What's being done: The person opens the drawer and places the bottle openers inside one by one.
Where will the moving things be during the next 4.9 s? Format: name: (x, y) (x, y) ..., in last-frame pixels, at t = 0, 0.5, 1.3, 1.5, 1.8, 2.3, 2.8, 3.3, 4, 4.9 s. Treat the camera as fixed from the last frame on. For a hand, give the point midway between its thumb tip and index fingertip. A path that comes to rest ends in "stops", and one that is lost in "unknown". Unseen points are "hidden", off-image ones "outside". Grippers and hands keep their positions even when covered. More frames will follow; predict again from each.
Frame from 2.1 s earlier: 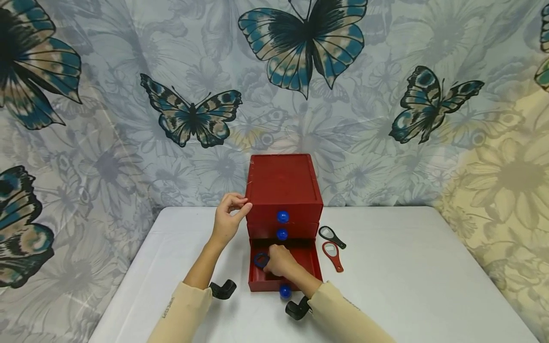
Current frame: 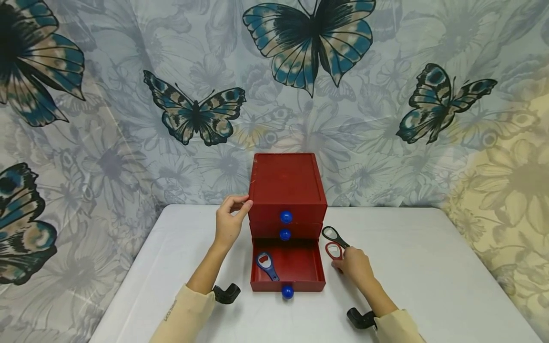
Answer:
red bottle opener: (335, 253) (335, 253) (336, 255) (336, 256) (337, 257) (326, 258) (316, 257) (308, 256) (302, 257) (288, 264)
right hand: (347, 267) (349, 265) (347, 265) (347, 265) (349, 267) (338, 267) (329, 266) (322, 266) (314, 266) (296, 269)

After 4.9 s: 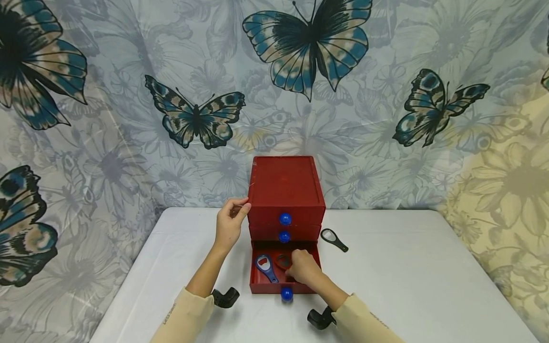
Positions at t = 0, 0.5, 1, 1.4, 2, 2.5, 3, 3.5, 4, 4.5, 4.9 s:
black bottle opener: (334, 239) (334, 239) (334, 239) (334, 239) (334, 239) (332, 238) (333, 238) (333, 240) (335, 246) (341, 257) (338, 261)
right hand: (295, 271) (298, 269) (325, 266) (336, 250) (342, 239) (344, 245) (347, 246) (345, 250) (346, 253) (353, 265) (350, 268)

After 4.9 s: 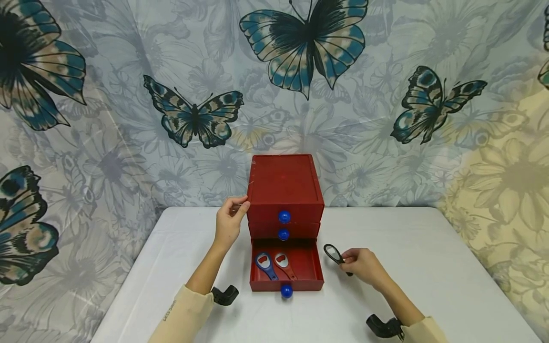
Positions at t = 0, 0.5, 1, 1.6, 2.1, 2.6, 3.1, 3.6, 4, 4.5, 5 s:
black bottle opener: (337, 258) (326, 258) (313, 256) (302, 254) (295, 251) (295, 257) (300, 261) stops
right hand: (349, 265) (338, 266) (327, 265) (313, 261) (311, 258) (308, 262) (304, 261) (295, 268) (292, 310) (294, 304) (290, 301)

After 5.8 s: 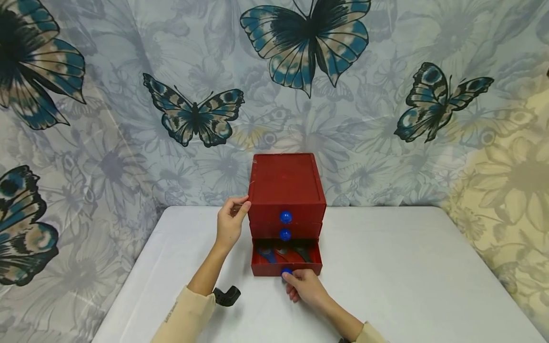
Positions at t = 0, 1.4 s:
red drawer with blue knob: (287, 259) (284, 246)
right hand: (291, 282) (291, 256)

